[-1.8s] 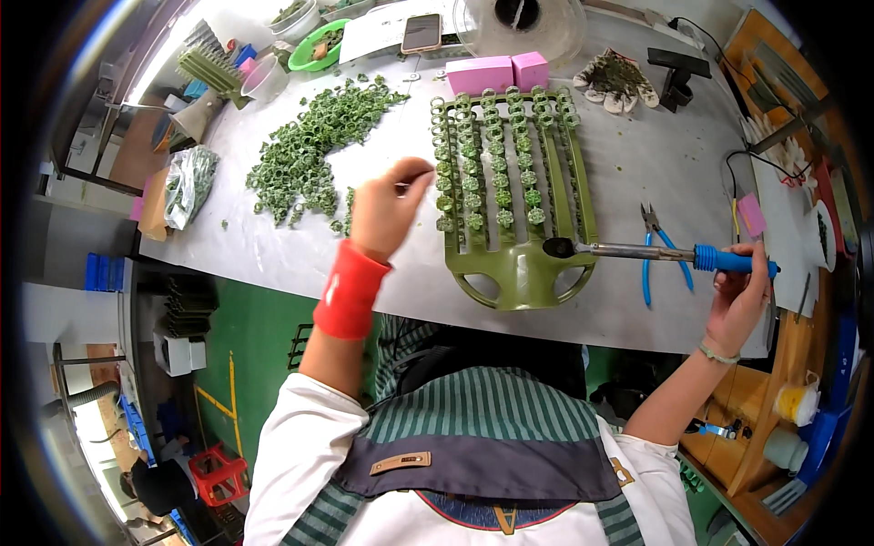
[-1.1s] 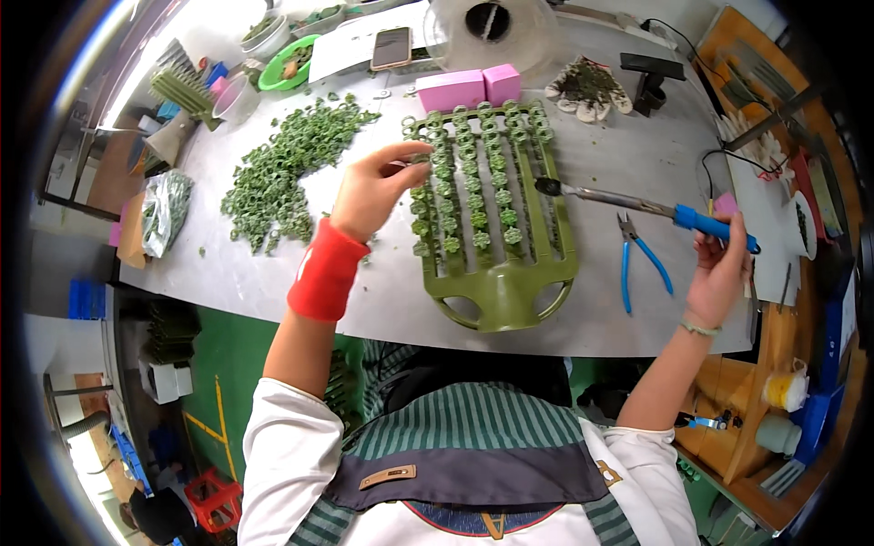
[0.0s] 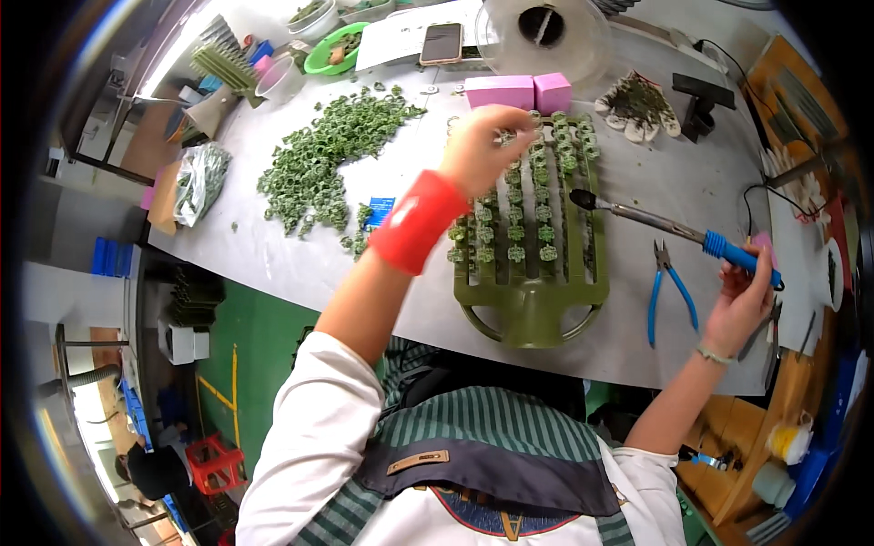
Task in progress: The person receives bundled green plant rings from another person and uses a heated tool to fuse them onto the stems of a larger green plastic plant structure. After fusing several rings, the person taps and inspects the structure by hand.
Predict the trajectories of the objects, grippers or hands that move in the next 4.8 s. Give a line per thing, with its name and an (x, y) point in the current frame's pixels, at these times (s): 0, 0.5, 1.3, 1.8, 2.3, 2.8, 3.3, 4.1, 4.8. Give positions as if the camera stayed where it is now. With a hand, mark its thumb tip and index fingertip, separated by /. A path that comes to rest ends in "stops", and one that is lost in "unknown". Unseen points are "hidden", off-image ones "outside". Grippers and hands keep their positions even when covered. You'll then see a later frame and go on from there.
blue-handled soldering iron: (680, 231) (675, 239) (670, 223) (683, 242) (683, 253) (686, 250) (673, 238) (682, 270) (685, 264)
small green plant ring: hidden (358, 179) (568, 175) (567, 177) (567, 177) (567, 177) (567, 177) (567, 177) hidden
small green plant ring: hidden hidden hidden hidden (353, 197) (544, 185) (568, 193) stops
left hand: (521, 142)/(521, 126) (355, 174)/(362, 169) (565, 184)/(572, 168) (564, 184)/(566, 162) (359, 202)/(359, 194) (541, 199)/(553, 184) (567, 202)/(574, 187) (397, 235)/(416, 217) (557, 219)/(564, 208)
right hand: (768, 252)/(747, 248) (770, 258)/(752, 257) (746, 241)/(726, 242) (767, 261)/(746, 259) (769, 269)/(751, 268) (770, 267)/(749, 267) (748, 254)/(730, 255) (774, 286)/(753, 284) (769, 278)/(749, 279)

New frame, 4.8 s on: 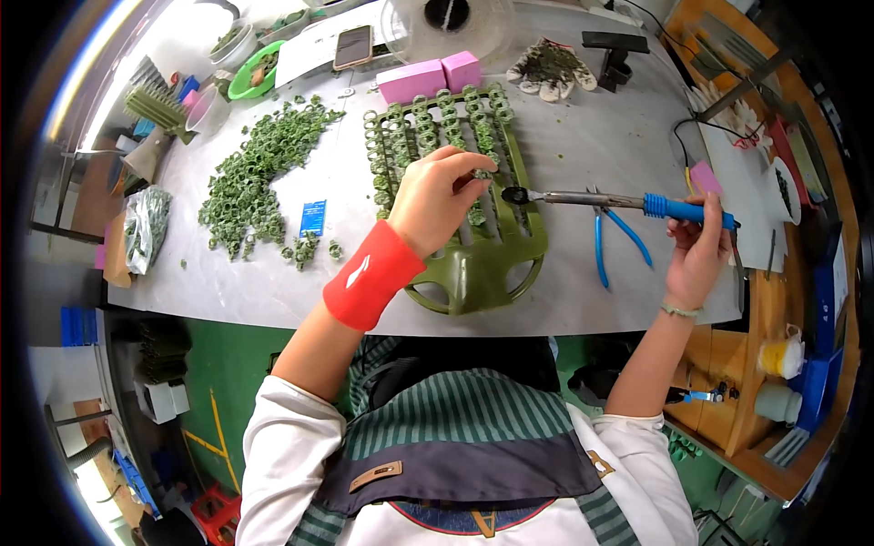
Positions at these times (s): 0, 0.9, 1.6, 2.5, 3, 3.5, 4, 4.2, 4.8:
blue-handled soldering iron: (623, 202) (629, 212) (631, 221) (617, 211) (629, 233) (633, 230) (637, 226) (632, 224) (617, 214)
small green plant ring: hidden hidden (384, 198) (497, 198) stops
small green plant ring: hidden hidden hidden hidden hidden (315, 211) (455, 204) (494, 205) (508, 214)
left hand: (484, 183)/(489, 171) (481, 167)/(482, 146) (390, 210)/(394, 193) (498, 205)/(502, 190) (311, 222)/(302, 209) (311, 208)/(318, 196) (445, 216)/(462, 198) (492, 216)/(505, 197) (505, 223)/(512, 206)
right hand: (713, 197)/(693, 203) (724, 207)/(703, 211) (727, 212)/(706, 220) (703, 203)/(683, 209) (730, 218)/(711, 222) (737, 217)/(716, 224) (733, 215)/(711, 221) (725, 213)/(704, 219) (698, 200)/(680, 208)

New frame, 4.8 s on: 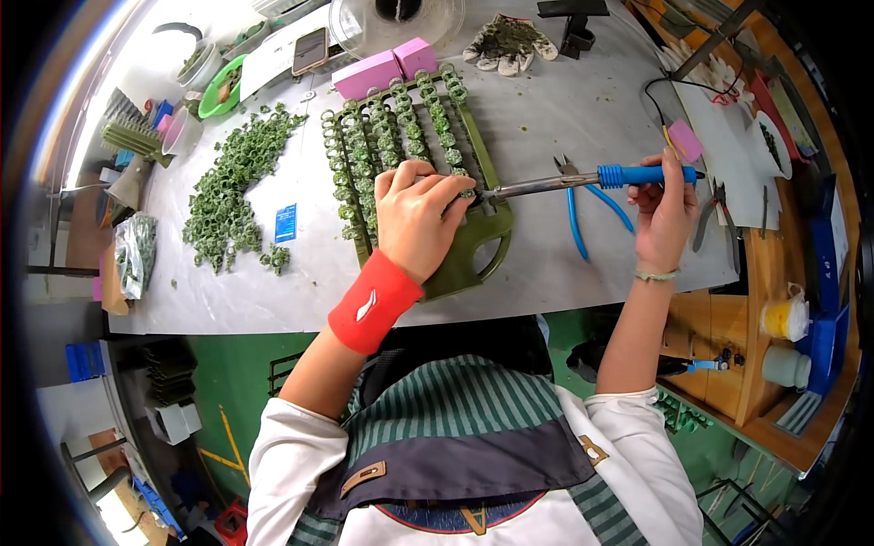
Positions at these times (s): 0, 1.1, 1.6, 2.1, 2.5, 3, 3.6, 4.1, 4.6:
blue-handled soldering iron: (584, 179) (637, 163) (635, 153) (591, 123) (575, 115) (600, 136) (607, 147) (591, 134) (577, 127)
small green plant ring: hidden (291, 231) (284, 229) (439, 110) (465, 105) (461, 103) (461, 103) hidden hidden
small green plant ring: hidden hidden hidden hidden hidden hidden (297, 154) (458, 114) (467, 118)
left hand: (465, 202)/(470, 184) (274, 213)/(265, 203) (283, 227)/(276, 220) (441, 121)/(445, 102) (466, 112)/(464, 99) (425, 89)/(417, 76) (288, 151)/(295, 144) (459, 122)/(464, 108) (470, 126)/(472, 112)
right hand: (671, 153)/(652, 165) (734, 159)/(715, 160) (733, 152)/(715, 155) (685, 114)/(666, 121) (657, 108)/(638, 117) (696, 130)/(678, 134) (703, 137)/(687, 142) (680, 124)/(659, 133) (659, 116)/(639, 127)

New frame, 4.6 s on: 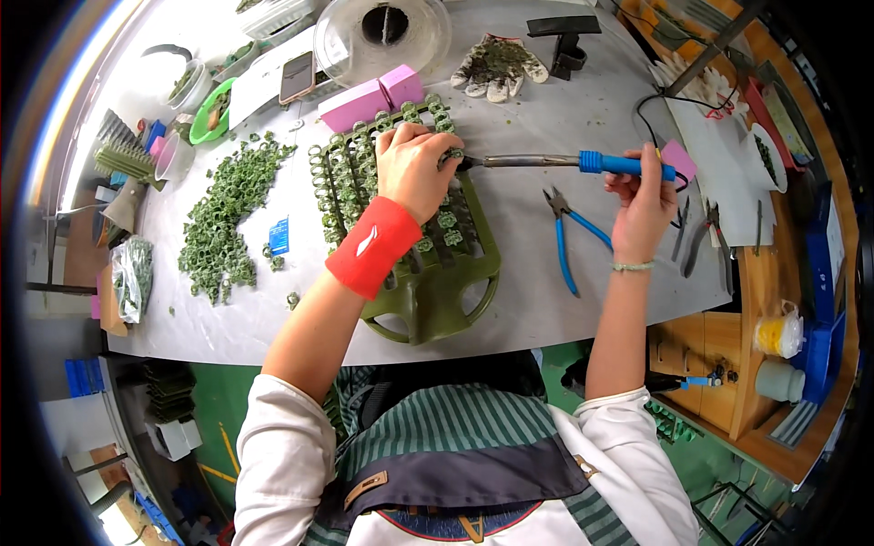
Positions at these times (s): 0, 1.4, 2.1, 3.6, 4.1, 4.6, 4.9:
blue-handled soldering iron: (567, 161) (591, 181) (592, 185) (581, 188) (619, 206) stops
small green plant ring: hidden (442, 167) (456, 173) hidden (470, 167) (470, 167) hidden
small green plant ring: hidden (271, 269) (271, 269) (466, 194) (430, 201) stops
small green plant ring: (292, 300) (292, 300) (292, 300) (292, 300) (292, 300) (284, 277) (413, 222)
left hand: (457, 161)/(459, 146) (443, 175)/(448, 158) (458, 181)/(460, 162) (469, 194)/(473, 179) (438, 184)/(432, 161) (297, 278)/(293, 263) (420, 230)/(428, 206)
right hand: (651, 148)/(631, 159) (687, 169)/(666, 177) (687, 173)/(667, 178) (670, 173)/(648, 181) (721, 200)/(699, 204) (725, 202)/(704, 207) (718, 200)/(694, 207)

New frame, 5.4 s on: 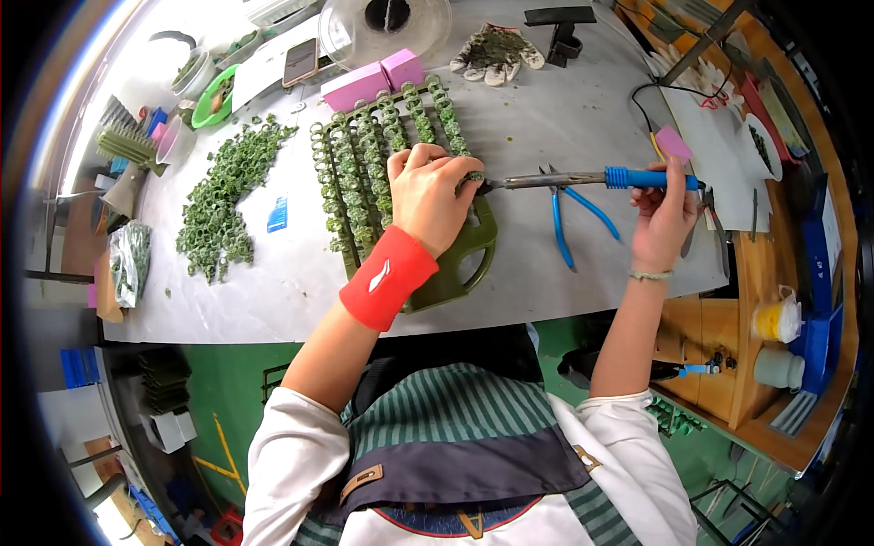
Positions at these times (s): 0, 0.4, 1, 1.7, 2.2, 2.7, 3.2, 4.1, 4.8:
blue-handled soldering iron: (590, 177) (596, 182) (604, 194) (605, 192) (605, 193) (608, 192) (623, 25) (555, 11) (555, 11)
large green stemmed frame: (403, 194) (403, 194) (403, 194) (403, 194) (403, 194) (403, 194) (403, 194) (416, 201) (382, 201)
small green plant ring: (472, 177) (469, 177) (453, 167) (453, 167) (453, 167) (453, 167) (453, 167) (453, 167) hidden
small green plant ring: hidden hidden hidden (278, 218) (472, 194) (481, 194) (481, 197) (481, 197) hidden
left hand: (475, 184)/(480, 168) (473, 184)/(477, 170) (251, 241)/(233, 237) (268, 216)/(274, 201) (472, 205)/(477, 183) (480, 200)/(484, 186) (427, 226)/(430, 198) (394, 303)/(395, 278) (355, 322)/(351, 292)
right hand: (678, 160)/(655, 171) (691, 166)/(671, 176) (715, 180)/(696, 182) (718, 176)/(695, 185) (700, 169)/(681, 181) (694, 170)/(676, 180) (694, 45)/(678, 47) (549, 153)/(541, 149) (443, 229)/(433, 181)

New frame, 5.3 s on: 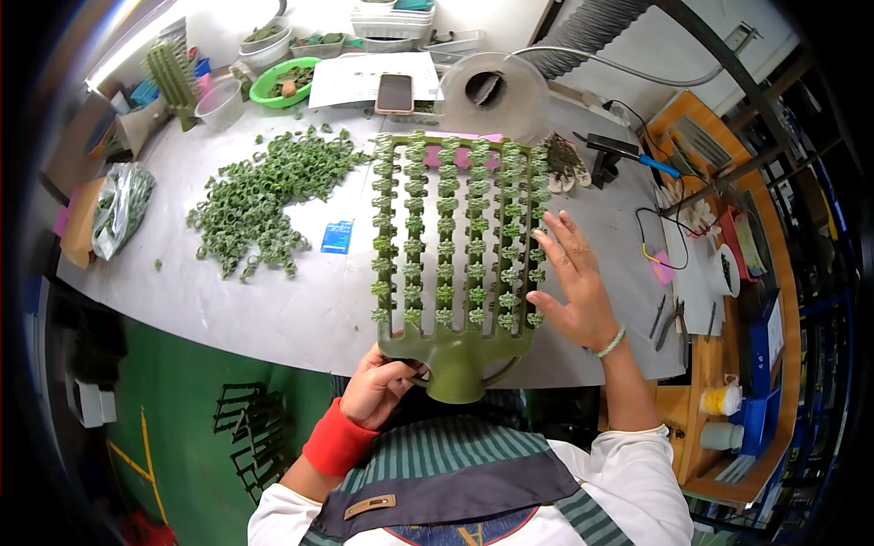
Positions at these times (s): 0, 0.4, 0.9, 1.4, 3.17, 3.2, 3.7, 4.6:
large green stemmed frame: (456, 263) (460, 267) (463, 268) (464, 271) (453, 279) (456, 279) (453, 254) (490, 236)
left hand: (411, 370)/(415, 337) (412, 373)/(416, 341) (413, 380)/(418, 340) (412, 383)/(417, 343) (405, 385)/(404, 344) (405, 385)/(405, 344) (417, 368)/(413, 325) (529, 404)/(556, 374)
right hand: (527, 297)/(539, 237) (495, 332)/(499, 272) (466, 353)/(462, 297) (467, 352)/(464, 298) (797, 495)/outside (797, 491)/outside (479, 405)/(487, 358) (546, 361)/(513, 342)

